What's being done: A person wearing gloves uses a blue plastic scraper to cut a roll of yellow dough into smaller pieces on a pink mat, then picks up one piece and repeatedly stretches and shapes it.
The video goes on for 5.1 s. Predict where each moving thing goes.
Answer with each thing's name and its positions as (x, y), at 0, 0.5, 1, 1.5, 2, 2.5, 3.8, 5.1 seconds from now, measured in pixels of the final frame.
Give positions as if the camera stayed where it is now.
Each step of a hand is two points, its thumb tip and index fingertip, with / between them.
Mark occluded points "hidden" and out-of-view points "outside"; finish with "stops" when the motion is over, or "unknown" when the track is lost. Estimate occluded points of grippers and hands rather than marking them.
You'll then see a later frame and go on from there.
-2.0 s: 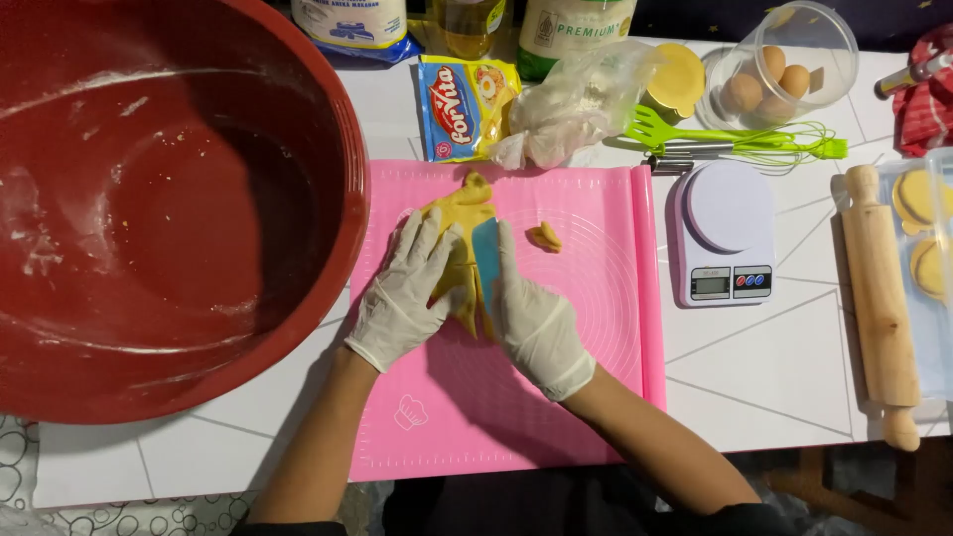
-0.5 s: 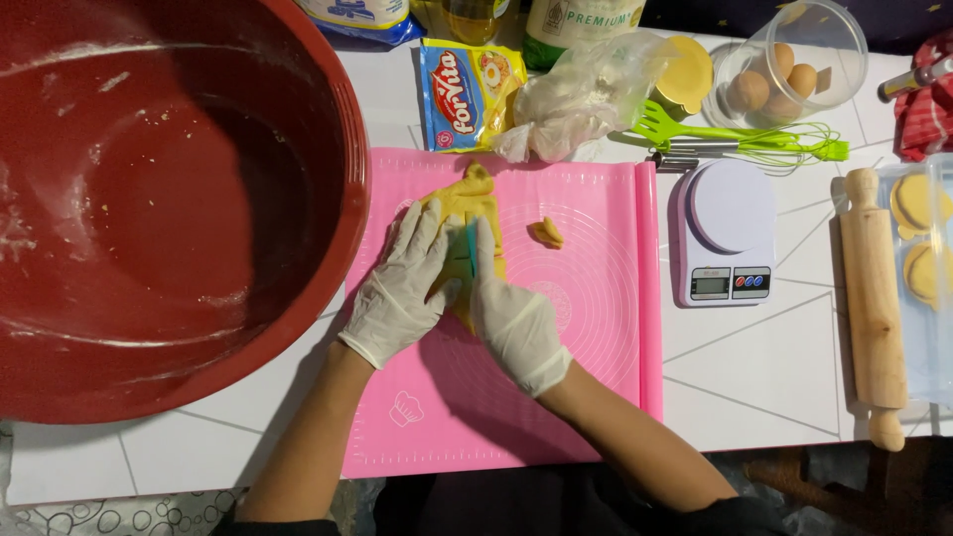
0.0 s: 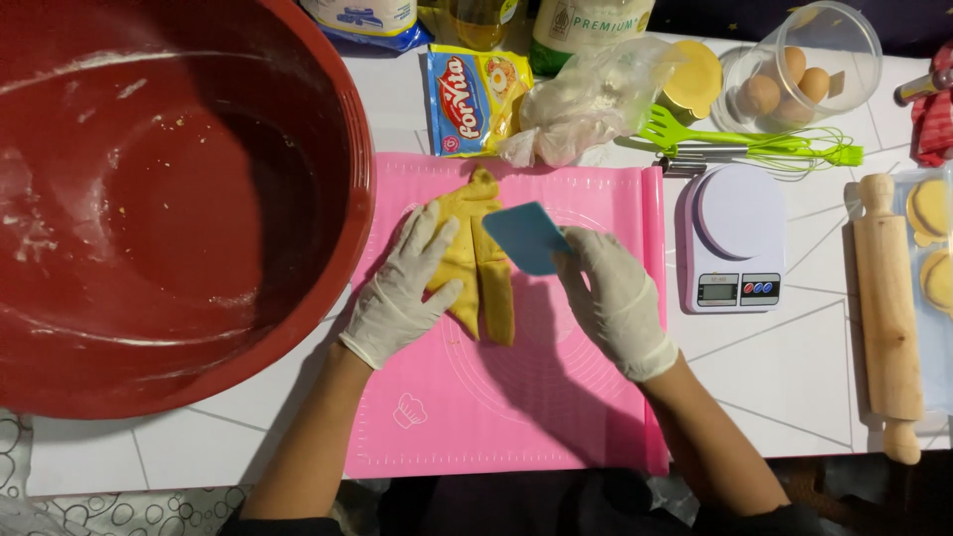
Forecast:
blue plastic scraper: (527, 238) (489, 248) (464, 254) (451, 261) (495, 257) (496, 256) (462, 300) (637, 196)
right hand: (558, 252)/(554, 233) (513, 252)/(501, 250) (484, 268)/(483, 248) (500, 260)/(485, 260) (537, 266)/(515, 258) (538, 262)/(522, 261) (493, 299)/(486, 249) (639, 209)/(635, 188)

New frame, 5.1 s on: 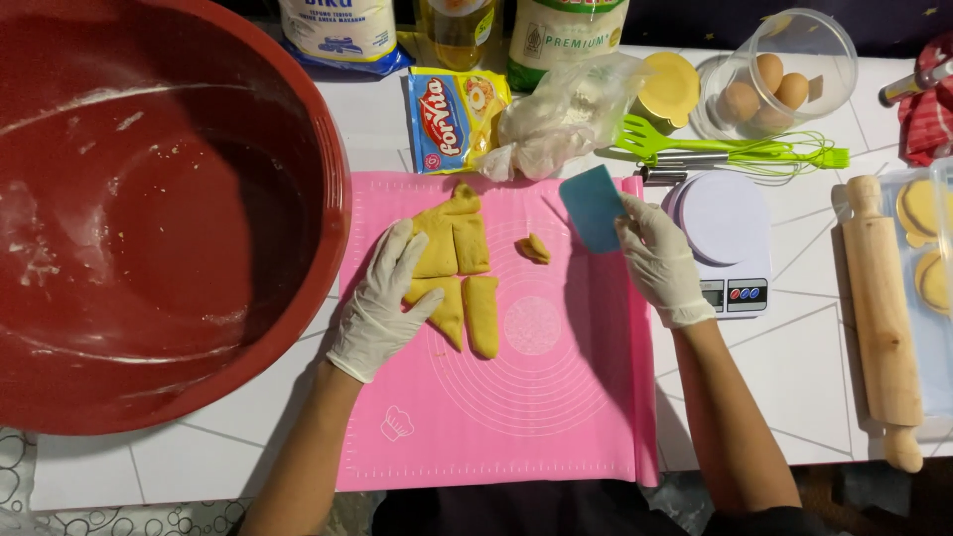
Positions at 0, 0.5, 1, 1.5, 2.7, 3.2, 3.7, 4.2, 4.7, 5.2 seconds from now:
blue plastic scraper: (594, 208) (587, 200) (654, 180) stops
cut portion of yellow dough: (481, 316) (481, 316) (481, 314) (495, 310) (571, 204) (579, 217) (571, 202) (560, 211) (565, 218) (561, 199)
left hand: (439, 291)/(422, 234) (451, 288)/(450, 245) (451, 285)/(451, 243) (455, 286)/(450, 243) (564, 236)/(559, 179) (586, 239)/(584, 211) (582, 241)/(571, 198) (571, 233)/(569, 195) (558, 258)/(559, 200) (541, 183)/(546, 174)
right hand: (618, 219)/(613, 198) (592, 216)/(590, 198) (480, 321)/(496, 278) (492, 312)/(486, 266) (547, 240)/(561, 178) (558, 233)/(562, 179) (568, 217)/(571, 190) (576, 220)/(567, 203) (549, 237)/(558, 200) (551, 241)/(570, 158)

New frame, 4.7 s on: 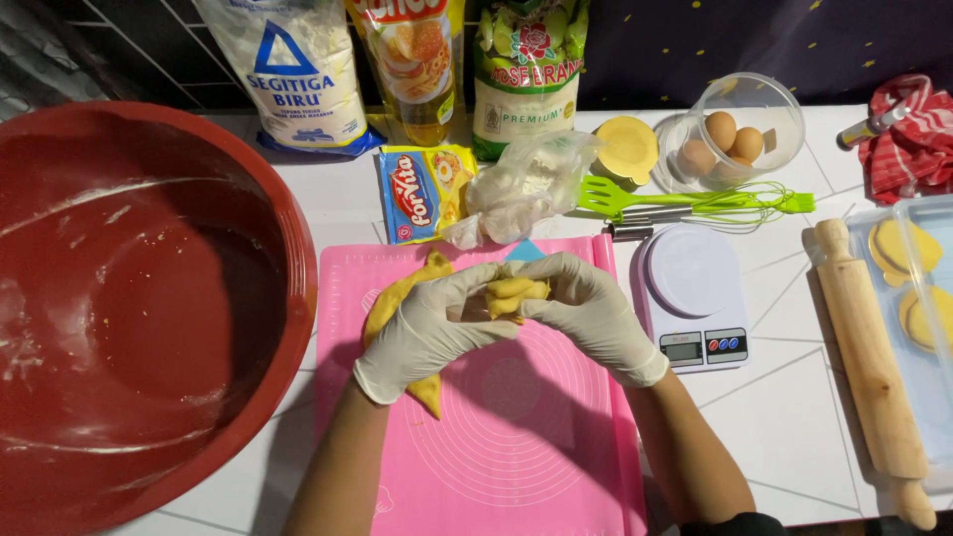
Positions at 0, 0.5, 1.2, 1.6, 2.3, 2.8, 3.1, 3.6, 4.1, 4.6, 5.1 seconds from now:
cut portion of yellow dough: (515, 296) (508, 280) (514, 280) (522, 287) (468, 314) (471, 313) (447, 298) (488, 332) (515, 293) (517, 291) (521, 298)
left hand: (513, 334)/(514, 274) (494, 261)/(503, 248) (527, 280)/(517, 235) (489, 266)/(471, 237) (449, 236)/(492, 245) (424, 237)/(508, 240) (414, 228)/(505, 220) (438, 251)/(496, 236) (507, 291)/(498, 260) (502, 279)/(490, 265) (518, 289)/(505, 283)
right hand: (506, 311)/(514, 274) (504, 319)/(517, 239) (519, 310)/(528, 248) (518, 298)/(533, 246) (517, 345)/(461, 293) (498, 342)/(480, 299) (456, 371)/(438, 330) (469, 354)/(483, 294) (502, 326)/(518, 261) (504, 312)/(515, 253) (525, 279)/(520, 268)

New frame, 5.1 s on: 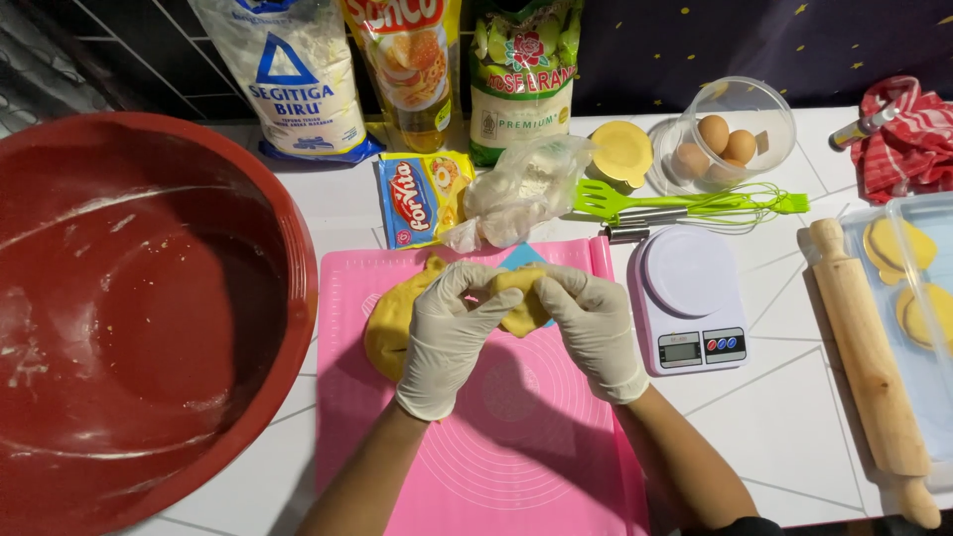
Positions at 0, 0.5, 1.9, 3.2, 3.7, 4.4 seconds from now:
cut portion of yellow dough: (520, 298) (507, 289) (532, 345) (545, 380) (543, 367) (662, 304)
left hand: (516, 290)/(504, 283) (497, 276)/(487, 266) (526, 348)/(529, 328) (554, 403)/(541, 362) (538, 388)/(533, 370) (522, 389)/(523, 343)
right hand: (523, 280)/(518, 269) (542, 270)/(531, 261) (726, 370)/(719, 338) (559, 380)/(563, 348) (537, 373)/(545, 349) (661, 302)/(670, 284)

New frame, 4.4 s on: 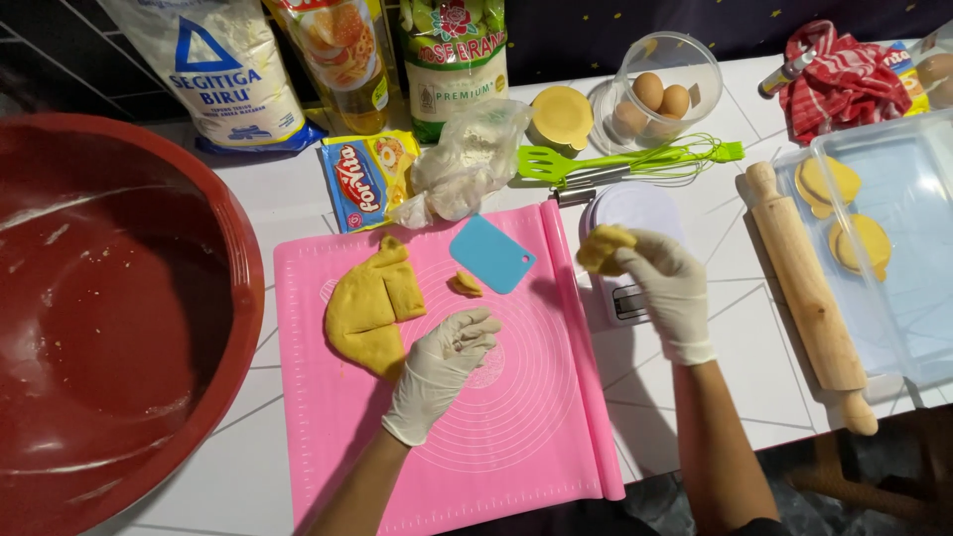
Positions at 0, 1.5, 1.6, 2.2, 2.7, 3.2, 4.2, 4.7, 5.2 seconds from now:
cut portion of yellow dough: (605, 250) (641, 218) (641, 218) (641, 218) (639, 218) (628, 228) (493, 225) (501, 234) (463, 280)
small scrap of yellow dough: (466, 284) (466, 284) (466, 284) (466, 284) (466, 284) (467, 282) (472, 257) hidden hidden
left hand: (484, 351)/(482, 308) (493, 368)/(493, 347) (491, 366)/(492, 344) (445, 335)/(446, 310) (437, 327)/(428, 293) (466, 281)/(469, 257) (508, 248)/(497, 230) (479, 248)/(477, 232) (418, 175)/(478, 184)
right hand: (604, 249)/(613, 232) (499, 342)/(497, 341) (502, 342)/(498, 338) (648, 228)/(647, 218) (631, 223)/(662, 204) (633, 221)/(647, 214) (489, 233)/(505, 195) (492, 233)/(503, 205) (468, 296)/(459, 243)

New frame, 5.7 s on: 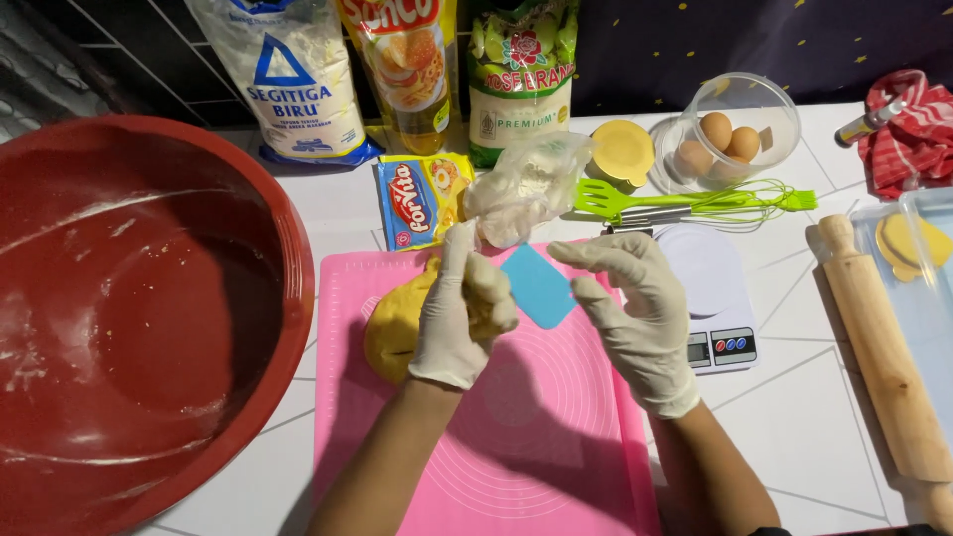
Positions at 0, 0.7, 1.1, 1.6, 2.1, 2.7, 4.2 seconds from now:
cut portion of yellow dough: (478, 310) (430, 295) (450, 284) (463, 306) (443, 288) (440, 302) (426, 314)
left hand: (448, 232)/(468, 275) (409, 228)/(422, 284) (400, 226)/(438, 253) (411, 243)/(441, 256) (422, 231)/(436, 217) (415, 234)/(438, 241) (399, 236)/(410, 287)
right hand: (561, 278)/(567, 246) (596, 255)/(570, 261) (545, 285)/(529, 267) (530, 318)/(515, 306) (572, 292)/(555, 303) (568, 293)/(550, 305) (559, 295)/(544, 306)

